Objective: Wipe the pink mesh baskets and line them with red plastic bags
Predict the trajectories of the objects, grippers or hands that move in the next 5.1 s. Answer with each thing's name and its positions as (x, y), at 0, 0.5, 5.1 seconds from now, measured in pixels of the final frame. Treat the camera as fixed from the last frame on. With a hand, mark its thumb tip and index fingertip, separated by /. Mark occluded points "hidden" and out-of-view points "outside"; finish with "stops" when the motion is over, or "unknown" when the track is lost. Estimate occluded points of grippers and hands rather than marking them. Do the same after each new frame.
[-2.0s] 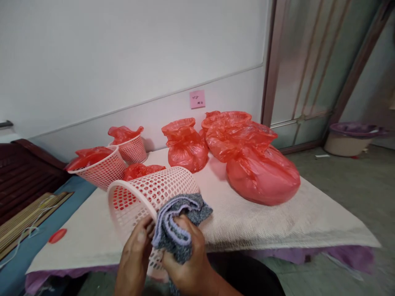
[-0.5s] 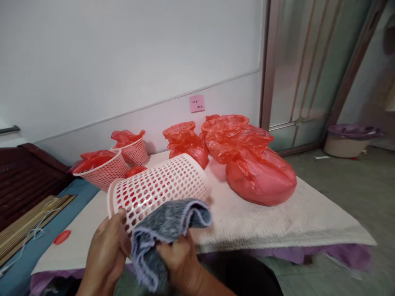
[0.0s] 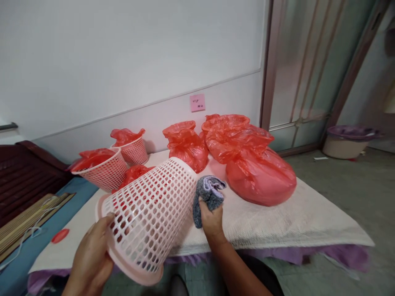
pink mesh basket: (150, 215) (138, 198) hidden
blue-grey cloth: (209, 196) (161, 230) (163, 222)
left hand: (121, 217)/(125, 206) (122, 209)/(127, 194) unknown
right hand: (199, 197)/(201, 189) (148, 267)/(143, 245) (181, 213)/(180, 206)

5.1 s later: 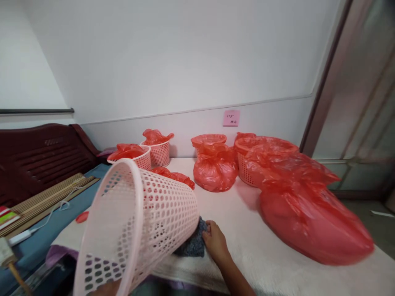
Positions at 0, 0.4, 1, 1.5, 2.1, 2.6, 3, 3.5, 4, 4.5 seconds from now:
pink mesh basket: hidden (161, 214) (169, 209) (170, 204) (205, 195) (222, 191) stops
blue-grey cloth: (194, 241) (196, 248) (196, 248) (196, 248) (196, 248) (196, 248) (196, 248) (179, 232) (175, 231) (175, 232)
right hand: (205, 233)/(203, 224) (209, 235)/(205, 221) (210, 236)/(207, 221) (213, 241)/(206, 231) (229, 243)/(224, 242) (229, 243)/(224, 237) (229, 243)/(224, 238) (227, 244)/(224, 240) (228, 245)/(223, 241) (228, 247)/(221, 242)

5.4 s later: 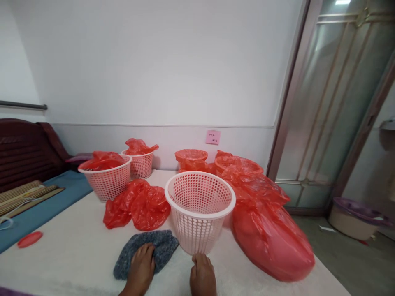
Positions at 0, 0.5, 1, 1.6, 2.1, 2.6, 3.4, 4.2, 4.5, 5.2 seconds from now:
blue-grey cloth: (146, 252) (121, 264) stops
red plastic bag: (151, 207) (152, 208) (153, 208) (151, 241) (159, 239) (160, 243) (162, 252) (164, 262) (157, 261) (179, 265)
right hand: (200, 268)/(193, 263) (199, 267)/(193, 263) (199, 266)/(193, 264) (196, 267)/(192, 263) (196, 266)/(193, 263) (190, 264)/(188, 270) (177, 277)/(178, 268) (210, 257)/(211, 250) (176, 279)/(186, 254) (231, 257)/(229, 256)

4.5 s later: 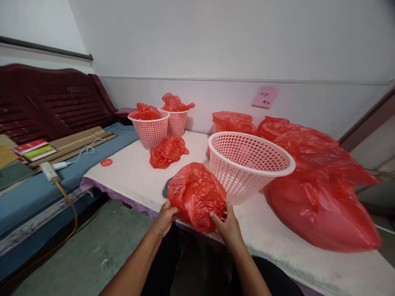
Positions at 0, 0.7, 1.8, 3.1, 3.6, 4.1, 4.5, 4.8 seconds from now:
pink mesh basket: (247, 164) (247, 164) (247, 164) (247, 164) (240, 174) (247, 178) (255, 204) (264, 211)
red plastic bag: (197, 196) (217, 203) (216, 225) (307, 210) (336, 183) (300, 187) (280, 199) (273, 202)
left hand: (180, 199)/(182, 200) (166, 193)/(169, 193) (156, 193)/(160, 192) (215, 146)/(208, 136) (246, 142)/(241, 140) (243, 203)/(240, 207) (253, 230)/(250, 234) (273, 164)/(259, 153)
right hand: (213, 211)/(222, 198) (270, 212)/(268, 211) (270, 217)/(269, 219) unknown

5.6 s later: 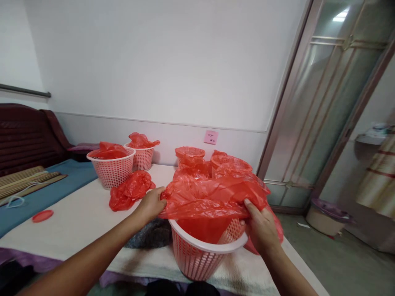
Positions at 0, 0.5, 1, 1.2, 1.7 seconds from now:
red plastic bag: (209, 204) (209, 222) (214, 219) (215, 221) (214, 230)
left hand: (174, 196)/(171, 197) (172, 222)/(173, 213) (176, 215)/(175, 208) (173, 220)/(174, 212) (200, 202)/(201, 188)
right hand: (244, 200)/(244, 204) (252, 219)/(250, 208) (244, 221)/(245, 215) (244, 225)/(246, 220) (245, 230)/(242, 224)

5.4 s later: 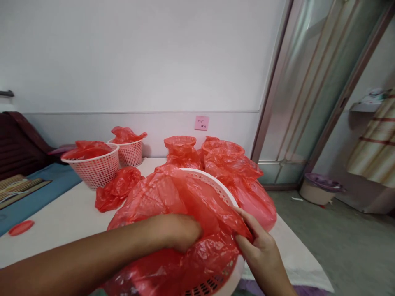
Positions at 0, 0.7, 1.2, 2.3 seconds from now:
pink mesh basket: (197, 238) (187, 231) (180, 234) (184, 237)
red plastic bag: (179, 230) (180, 217) (179, 220) (177, 233)
left hand: (204, 241)/(200, 237) (160, 266)/(169, 269) (166, 283)/(178, 259) unknown
right hand: (236, 231)/(232, 210) (231, 217)/(228, 203) (248, 222)/(245, 213) (230, 197)/(232, 205)

